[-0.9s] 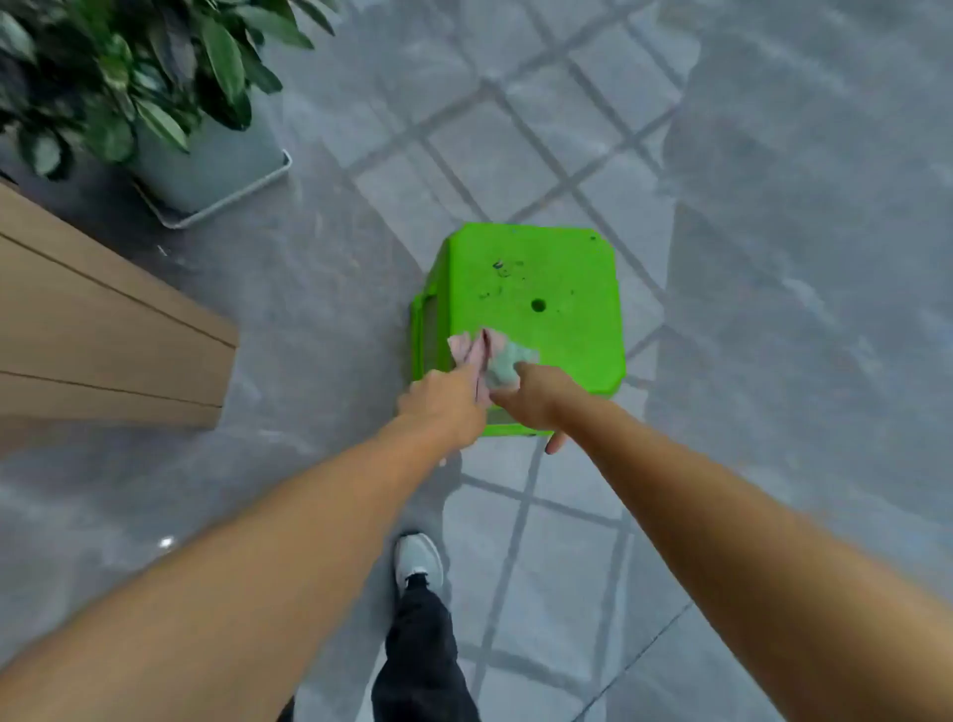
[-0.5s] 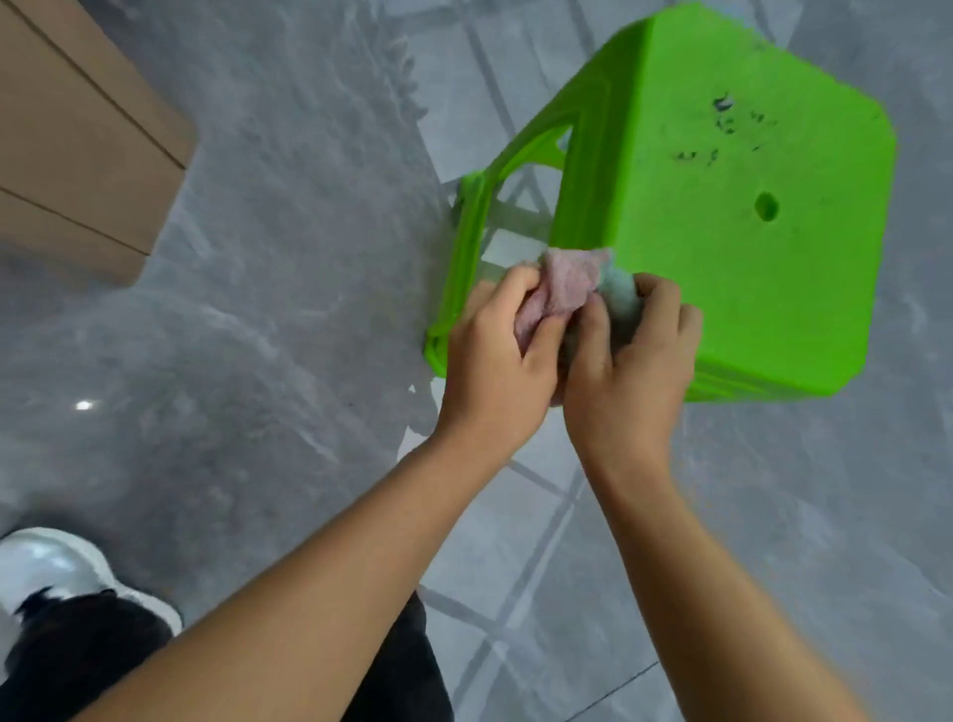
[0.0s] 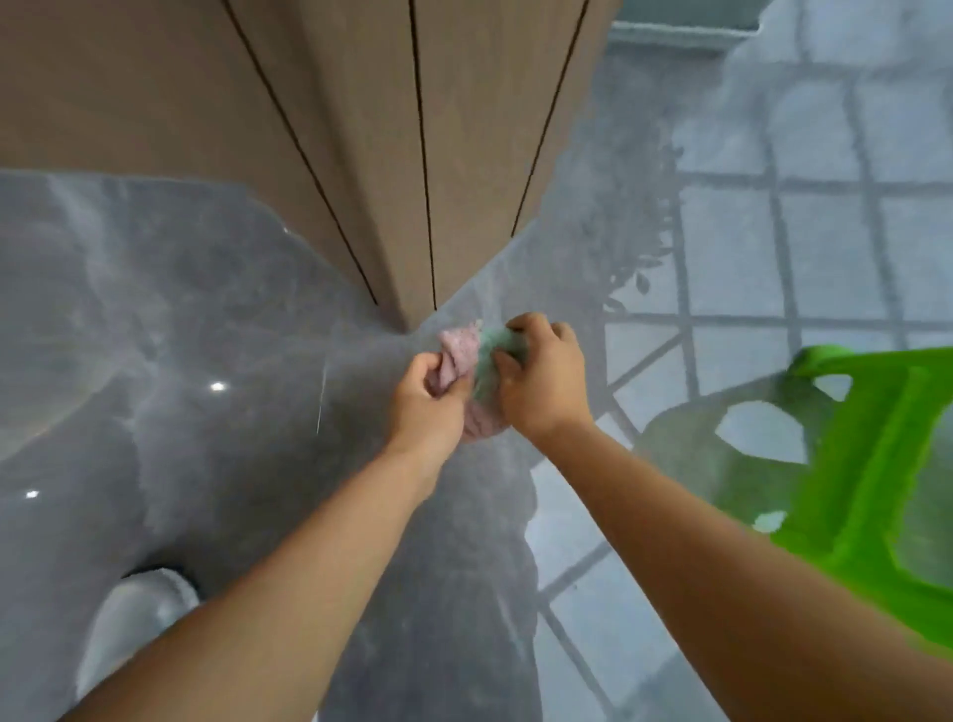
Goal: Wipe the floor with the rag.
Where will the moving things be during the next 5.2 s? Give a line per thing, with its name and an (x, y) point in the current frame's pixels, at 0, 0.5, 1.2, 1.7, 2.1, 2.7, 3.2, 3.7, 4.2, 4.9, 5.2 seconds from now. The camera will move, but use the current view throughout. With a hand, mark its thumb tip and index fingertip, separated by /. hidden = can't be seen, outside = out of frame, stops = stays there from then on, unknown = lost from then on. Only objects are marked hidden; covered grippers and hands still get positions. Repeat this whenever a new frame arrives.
pink and green rag: (479, 369) (436, 349) (508, 282) (414, 363) (375, 351) (246, 259) (130, 212) (305, 327) (210, 232) (256, 274) (389, 382)
left hand: (472, 370)/(468, 366) (393, 415)/(353, 376) (393, 411)/(350, 375) (388, 415)/(357, 377) (300, 405)/(267, 363) (294, 403)/(269, 364) stops
right hand: (508, 357)/(511, 332) (417, 384)/(413, 336) (497, 304)/(508, 249) (378, 432)/(397, 358) (330, 422)/(370, 352) (248, 312)/(244, 250) (129, 271)/(124, 211) (293, 393)/(307, 328) (196, 266)/(203, 225) (249, 304)/(249, 263) (402, 404)/(384, 377)

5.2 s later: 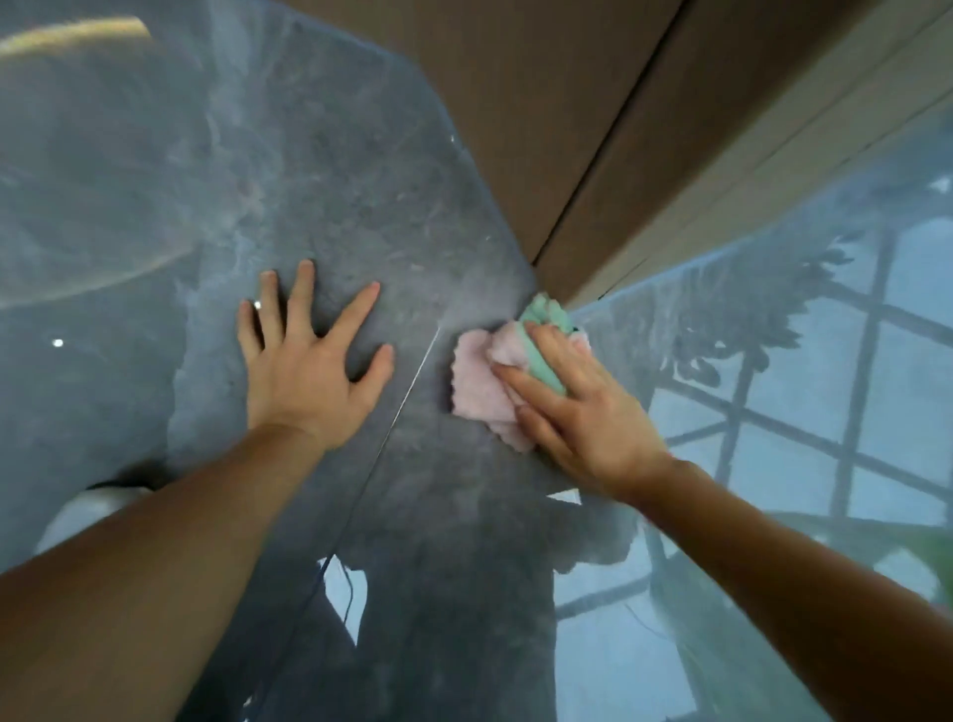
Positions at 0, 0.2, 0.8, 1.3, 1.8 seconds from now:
pink and green rag: (514, 369) (772, 315) (706, 305) (433, 403) outside
left hand: (383, 348)/(367, 287) (383, 349)/(366, 289) (381, 344)/(362, 281) (381, 389)/(368, 337) outside
right hand: (523, 404)/(507, 361) (756, 328)/(766, 288) (710, 339)/(705, 291) (451, 467)/(424, 402) outside

